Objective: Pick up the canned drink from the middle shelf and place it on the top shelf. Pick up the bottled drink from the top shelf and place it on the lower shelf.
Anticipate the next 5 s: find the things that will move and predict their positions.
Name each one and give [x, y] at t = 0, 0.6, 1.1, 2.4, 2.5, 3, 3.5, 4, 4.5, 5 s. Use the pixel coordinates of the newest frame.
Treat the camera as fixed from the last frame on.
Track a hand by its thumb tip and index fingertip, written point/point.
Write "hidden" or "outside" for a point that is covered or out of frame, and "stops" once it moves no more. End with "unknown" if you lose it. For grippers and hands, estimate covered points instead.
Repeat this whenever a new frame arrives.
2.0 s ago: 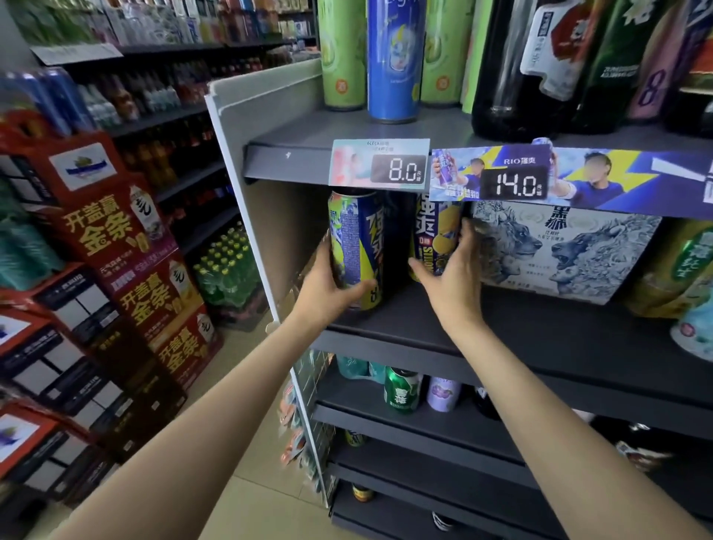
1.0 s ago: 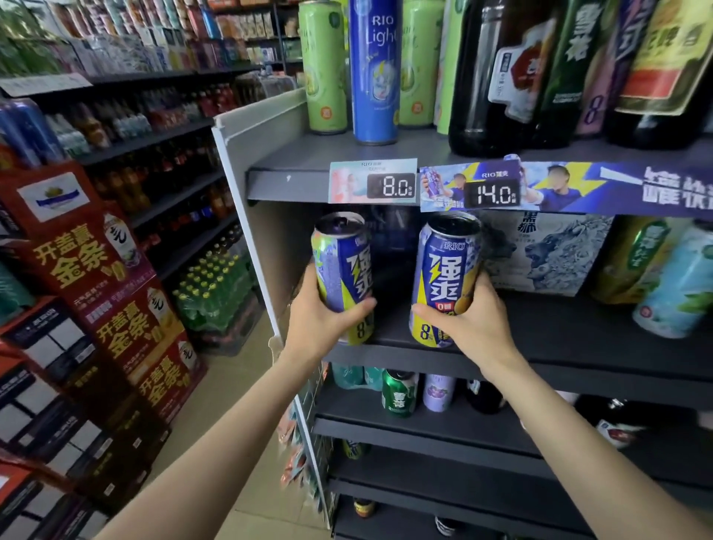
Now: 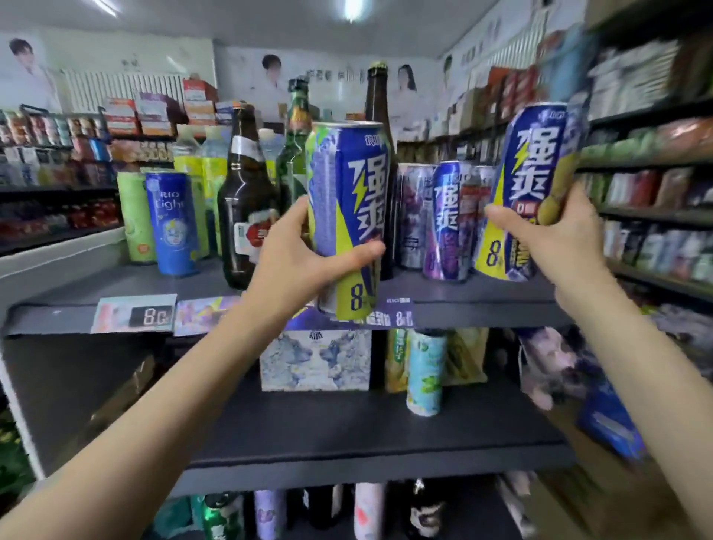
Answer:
blue and green RIO can: [349, 220] [403, 222] [416, 225] [423, 223] [422, 224] [419, 223] [410, 233] stops
blue and yellow RIO can: [528, 191] [497, 223] stops
tall brown beer bottle with yellow label: [379, 117] [379, 117] [379, 117] [375, 184] [372, 182] [350, 184] [348, 186] [329, 223] outside outside
left hand: [386, 253]/[356, 207] [440, 230]/[401, 212] [451, 258]/[403, 251] [396, 213]/[346, 188] [392, 213]/[340, 185] [373, 215]/[320, 182] [381, 235]/[332, 198] [356, 366]/[324, 283] outside outside
right hand: [481, 208]/[523, 185] [481, 239]/[505, 220] [483, 264]/[511, 232] [408, 252]/[451, 196] [406, 251]/[450, 196] [407, 230]/[453, 183] [316, 139]/[351, 120] [304, 134]/[324, 109] outside outside

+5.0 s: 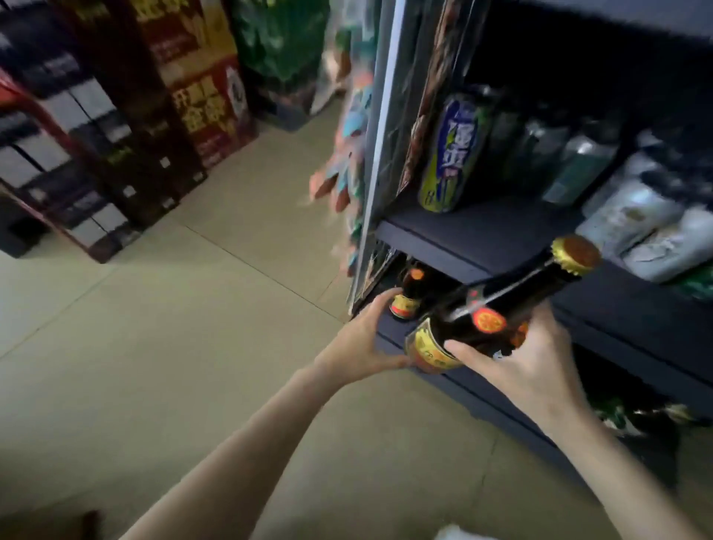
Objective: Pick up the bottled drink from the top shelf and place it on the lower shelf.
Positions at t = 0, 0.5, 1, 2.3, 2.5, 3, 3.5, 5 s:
tall brown beer bottle with yellow label: [485, 314] [459, 323] [453, 294] [456, 286] stops
left hand: [420, 363]/[402, 290] [413, 315]/[387, 284] [418, 312]/[392, 281] [375, 333]/[373, 317] [377, 258]/[379, 246] unknown
right hand: [445, 352]/[482, 296] [440, 335]/[464, 307] [445, 292]/[485, 268] [411, 340]/[434, 317] [471, 289]/[473, 241] unknown

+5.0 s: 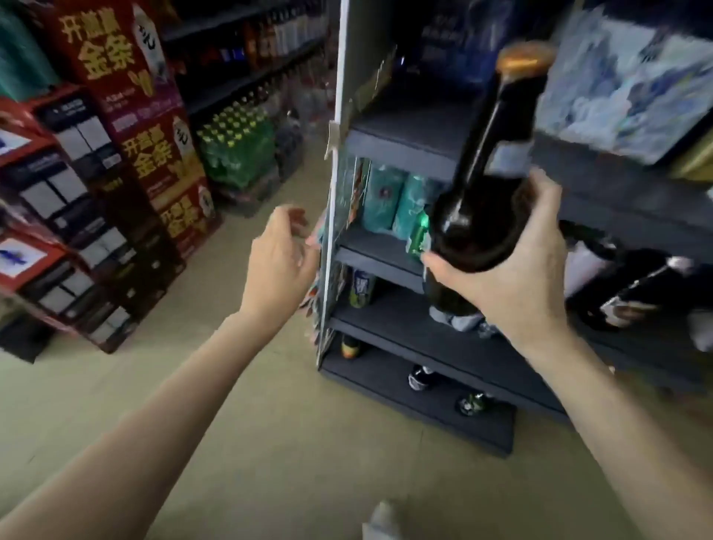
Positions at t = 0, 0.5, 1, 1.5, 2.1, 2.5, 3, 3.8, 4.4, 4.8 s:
brown beer bottle with orange cap: [485, 200] [409, 341] [385, 392] [392, 368] [396, 365] [398, 364] [417, 372] [422, 377] stops
dark beer bottle with purple cap: [421, 379] [421, 379] [421, 379] [421, 379] [422, 374] [436, 376] [450, 373] [445, 383] stops
left hand: [306, 244]/[300, 216] [355, 329]/[356, 311] [351, 366]/[351, 351] [353, 375]/[357, 360] [388, 383]/[383, 358] [398, 380]/[390, 356] [418, 387]/[413, 362] [381, 391]/[390, 381] [529, 32]/outside outside
right hand: [425, 255]/[500, 175] [392, 358]/[419, 323] [374, 407]/[392, 379] [379, 369]/[402, 355] [409, 386]/[432, 375] [418, 382]/[442, 378] [430, 382]/[452, 379] [423, 396]/[423, 388] outside outside

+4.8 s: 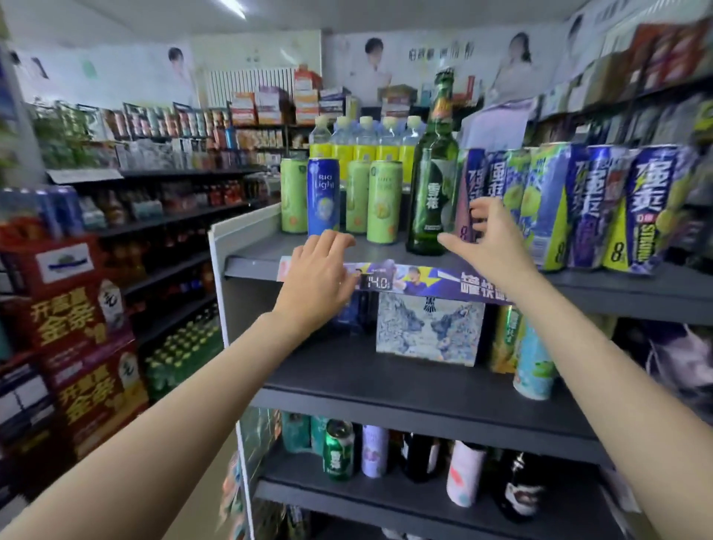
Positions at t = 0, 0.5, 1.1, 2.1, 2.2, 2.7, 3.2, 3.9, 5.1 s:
green beer bottle: [433, 176] [433, 172] [449, 149] outside outside outside outside outside outside
left hand: [346, 274]/[346, 252] [336, 247]/[326, 234] [314, 277]/[306, 259] outside outside outside outside outside outside
right hand: [437, 233]/[466, 205] [407, 181]/[464, 153] [408, 136]/[458, 105] outside outside outside outside outside outside

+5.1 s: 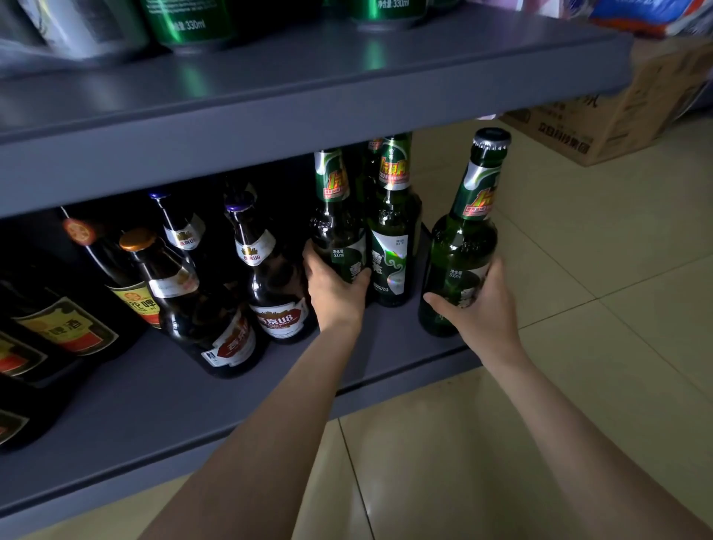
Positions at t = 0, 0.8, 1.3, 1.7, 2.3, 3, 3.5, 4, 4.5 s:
green beer bottle: [461, 243] [450, 236] [453, 237] [436, 267] [305, 285] [299, 260] [150, 251] stops
green beer bottle: [338, 228] [334, 223] [332, 216] [320, 217] [320, 217] [320, 217] hidden hidden hidden
left hand: [366, 267]/[310, 236] [359, 267]/[304, 249] [353, 256]/[301, 239] [341, 338]/[332, 303] [214, 375]/[186, 355] [234, 358]/[183, 331] [192, 371]/[177, 337] unknown
right hand: [422, 297]/[461, 260] [420, 294]/[461, 260] [418, 293]/[459, 261] [413, 307]/[457, 276] [339, 333]/[382, 291] [329, 312]/[366, 287] [313, 308]/[339, 270] unknown

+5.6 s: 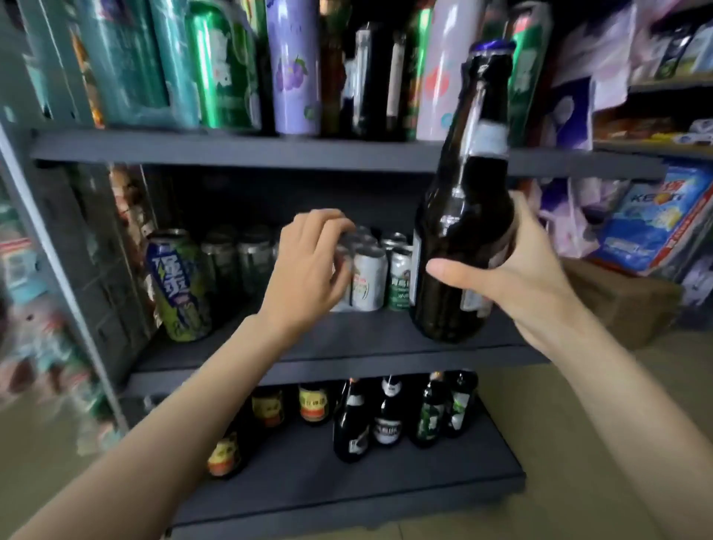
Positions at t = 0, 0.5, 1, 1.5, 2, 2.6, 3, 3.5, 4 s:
dark beer bottle with purple cap: [389, 412] [389, 412] [389, 412] [391, 397] stops
dark beer bottle with purple cap: [463, 212] [365, 411] [426, 450] [436, 434] [437, 433] [434, 436] [404, 432] [400, 424] [400, 421]
left hand: [340, 254]/[347, 226] [281, 433]/[288, 410] [372, 440]/[373, 417] [400, 405]/[372, 375] [402, 394]/[380, 367] [382, 435]/[382, 406] [357, 449]/[338, 421] [364, 435]/[333, 404] [360, 440]/[332, 412]
right hand: [422, 268]/[465, 198] [349, 459]/[368, 392] [407, 485]/[426, 433] [418, 459]/[438, 422] [416, 458]/[442, 423] [419, 465]/[438, 423] [384, 452]/[414, 421] stops

